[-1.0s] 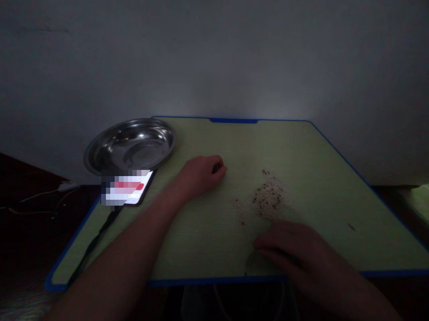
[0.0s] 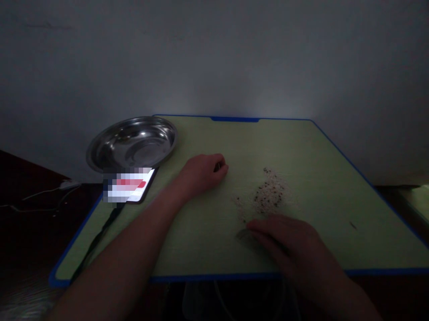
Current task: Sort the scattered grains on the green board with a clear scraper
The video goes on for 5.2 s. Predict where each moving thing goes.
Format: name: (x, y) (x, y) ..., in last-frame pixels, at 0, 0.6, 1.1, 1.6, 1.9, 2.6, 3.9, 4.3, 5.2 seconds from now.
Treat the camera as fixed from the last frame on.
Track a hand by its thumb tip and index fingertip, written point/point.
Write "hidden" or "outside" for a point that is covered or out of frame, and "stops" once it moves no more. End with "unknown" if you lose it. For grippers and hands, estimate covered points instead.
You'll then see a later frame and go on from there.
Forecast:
clear plastic scraper: (255, 238) (264, 231) (262, 228) (252, 231) (246, 263) (265, 216) (252, 210) (255, 221) (251, 232)
left hand: (226, 168)/(223, 172) (225, 168)/(223, 172) (225, 168)/(223, 172) (225, 168)/(222, 172) (225, 169)/(223, 172) (222, 169)/(220, 173) (220, 161)/(217, 168) stops
right hand: (259, 233)/(247, 232) (264, 221)/(253, 222) (265, 222)/(253, 223) (255, 222)/(243, 223) (244, 248)/(236, 257) (265, 211)/(252, 208) (248, 201)/(246, 208) (252, 209)/(249, 217) (247, 220)/(244, 227)

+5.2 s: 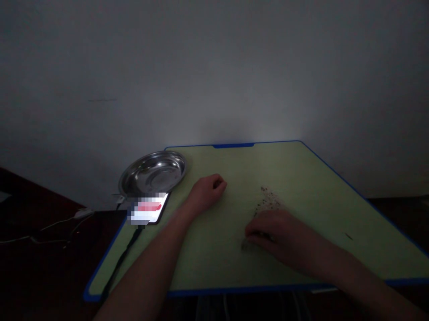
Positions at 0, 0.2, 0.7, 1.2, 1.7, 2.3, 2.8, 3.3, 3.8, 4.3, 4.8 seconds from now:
clear plastic scraper: (254, 246) (252, 239) (253, 249) (255, 256) (253, 259) (291, 223) (277, 194) (264, 226) (244, 215) (295, 192) (283, 217)
pile of mixed grains: (267, 202) (267, 202) (267, 202) (267, 202) (267, 202) (267, 202) (270, 209) (258, 210) (258, 190) (273, 213) (266, 215)
right hand: (250, 235)/(247, 242) (250, 231)/(248, 239) (250, 240)/(248, 248) (253, 245)/(249, 252) (252, 250)/(249, 257) (291, 219)/(287, 220) (270, 184)/(269, 187) (268, 214)/(265, 217) (246, 208)/(244, 213) (285, 177)/(284, 180) (274, 201)/(271, 203)

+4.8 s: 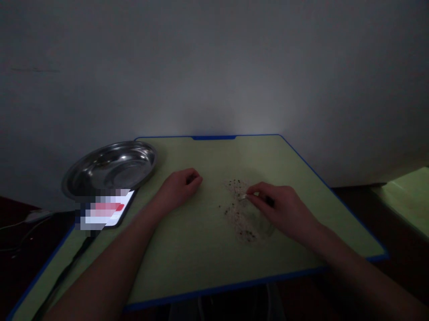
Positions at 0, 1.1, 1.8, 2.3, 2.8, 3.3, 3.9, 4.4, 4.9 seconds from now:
clear plastic scraper: (257, 213) (258, 242) (256, 246) (254, 257) (257, 254) (254, 263) (248, 270) (252, 254) (256, 269)
right hand: (249, 198)/(246, 199) (259, 241)/(251, 244) (256, 241)/(250, 247) (256, 252)/(250, 260) (257, 249)/(250, 256) (256, 259)/(248, 265) (251, 263)/(246, 271) (253, 245)/(248, 252) (255, 260)/(252, 269)

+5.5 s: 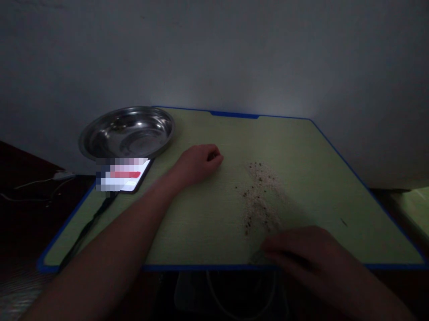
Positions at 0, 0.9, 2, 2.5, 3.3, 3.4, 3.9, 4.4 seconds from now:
clear plastic scraper: (267, 259) (233, 248) (243, 254) (275, 232) (267, 245) (265, 244) (245, 245) (226, 259)
right hand: (270, 250)/(262, 257) (228, 247)/(236, 251) (242, 248)/(247, 254) (275, 221)/(273, 228) (264, 236)/(262, 240) (263, 236)/(261, 240) (239, 238)/(251, 245) (217, 250)/(232, 246)

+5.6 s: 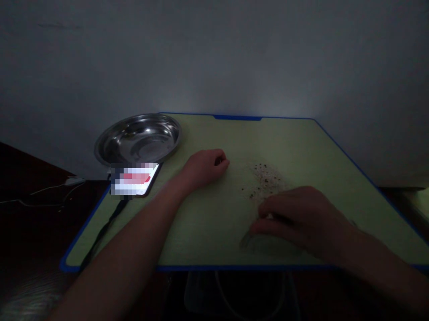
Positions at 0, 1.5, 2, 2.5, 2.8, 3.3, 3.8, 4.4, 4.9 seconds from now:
clear plastic scraper: (265, 243) (278, 229) (271, 227) (268, 238) (262, 249) (285, 217) (276, 220) (278, 229) (280, 254)
right hand: (242, 234)/(259, 229) (272, 215)/(284, 227) (265, 214)/(279, 227) (261, 223)/(275, 235) (251, 233)/(266, 242) (276, 205)/(289, 219) (268, 205)/(281, 218) (273, 214)/(286, 228) (272, 236)/(284, 250)

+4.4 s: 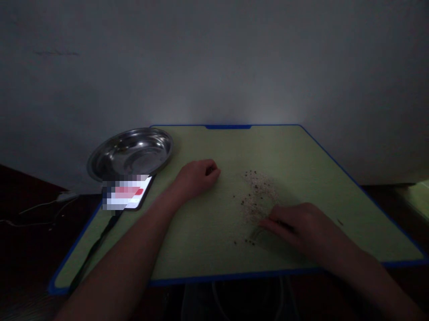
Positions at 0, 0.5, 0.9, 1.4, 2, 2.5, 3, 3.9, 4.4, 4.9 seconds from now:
clear plastic scraper: (269, 235) (272, 261) (279, 249) (272, 254) (262, 263) (277, 245) (284, 227) (297, 213) (308, 208) (268, 165)
right hand: (263, 221)/(277, 234) (262, 243)/(276, 257) (272, 234)/(284, 248) (264, 240)/(279, 254) (253, 248)/(270, 258) (271, 230)/(280, 244) (277, 216)/(288, 230) (298, 195)/(297, 205) (314, 192)/(308, 192) (266, 154)/(273, 163)

